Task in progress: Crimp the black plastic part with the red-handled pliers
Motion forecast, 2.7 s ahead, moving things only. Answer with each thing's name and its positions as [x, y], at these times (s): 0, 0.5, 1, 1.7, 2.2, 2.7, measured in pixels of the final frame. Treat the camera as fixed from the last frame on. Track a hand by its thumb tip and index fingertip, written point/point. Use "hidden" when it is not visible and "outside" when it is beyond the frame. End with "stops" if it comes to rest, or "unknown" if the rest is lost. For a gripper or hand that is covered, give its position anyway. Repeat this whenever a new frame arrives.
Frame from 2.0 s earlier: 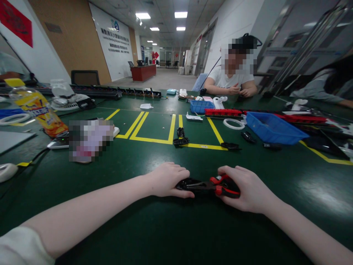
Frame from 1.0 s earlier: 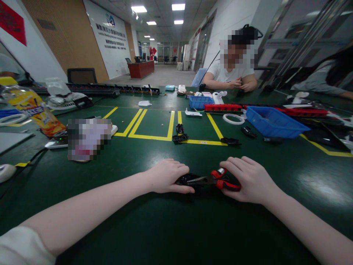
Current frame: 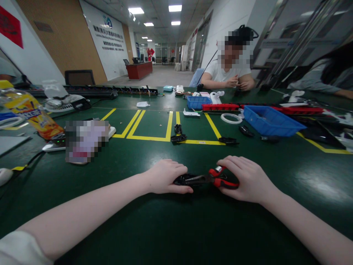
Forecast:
right hand: [220, 182]/[217, 165] [218, 185]/[215, 170] stops

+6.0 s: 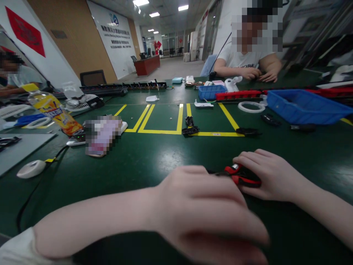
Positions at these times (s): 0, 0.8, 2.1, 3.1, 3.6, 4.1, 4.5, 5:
red-handled pliers: [236, 176] [229, 171] [230, 171] [231, 173] stops
left hand: [233, 243]/[227, 200] [206, 181]/[200, 171] [206, 178]/[194, 170] [207, 181]/[194, 171] stops

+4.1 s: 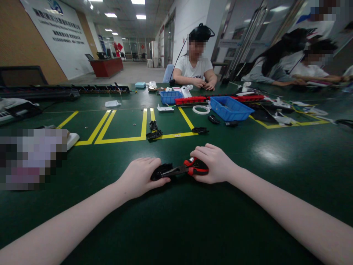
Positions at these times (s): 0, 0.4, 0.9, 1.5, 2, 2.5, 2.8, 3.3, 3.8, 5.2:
left hand: [169, 178]/[157, 174] [170, 179]/[158, 174] [170, 179]/[158, 175] [169, 176]/[157, 176] [169, 179]/[156, 176] [169, 178]/[157, 174] [170, 178]/[158, 173] [170, 180]/[158, 174] [169, 182]/[160, 173] [170, 187]/[160, 178]

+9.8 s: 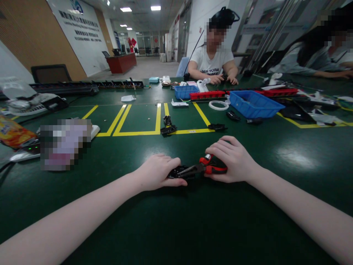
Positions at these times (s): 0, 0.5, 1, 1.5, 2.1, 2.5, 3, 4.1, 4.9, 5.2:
red-handled pliers: [205, 167] [206, 166] [207, 164] [210, 162] [206, 165] [206, 167] [205, 168] [204, 167] [205, 153] [203, 153]
left hand: [187, 184]/[175, 171] [187, 181]/[175, 170] [182, 174]/[186, 156] [182, 175]/[184, 157] [182, 176]/[186, 160] [186, 181]/[181, 167] [186, 183]/[174, 173] [186, 183]/[174, 172] [186, 184]/[176, 172] [186, 184]/[179, 170]
right hand: [207, 172]/[206, 155] [209, 171]/[208, 155] [210, 169]/[209, 153] [213, 167]/[212, 151] [209, 172]/[209, 155] [208, 174]/[207, 157] [208, 173]/[207, 155] [206, 174]/[205, 158] [207, 160]/[207, 146] [207, 157]/[202, 145]

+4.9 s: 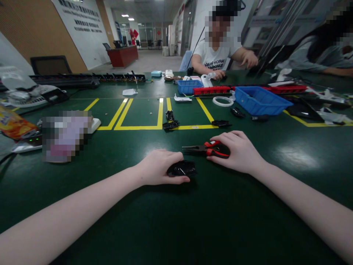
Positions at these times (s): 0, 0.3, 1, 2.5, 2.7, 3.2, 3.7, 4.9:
black plastic part: [182, 170] [183, 170] [182, 176] [183, 176] [183, 176] [183, 174] [182, 168] [177, 162]
left hand: [188, 180]/[178, 168] [188, 180]/[181, 166] [192, 188]/[183, 173] [191, 187]/[182, 172] [192, 188]/[180, 174] [193, 184]/[182, 174] [192, 176]/[181, 169] unknown
right hand: [210, 156]/[211, 142] [211, 154]/[206, 141] [197, 185]/[189, 181] [192, 180]/[191, 181] [193, 180]/[189, 180] [196, 178]/[190, 176] [204, 156]/[206, 142] [208, 160]/[210, 147]

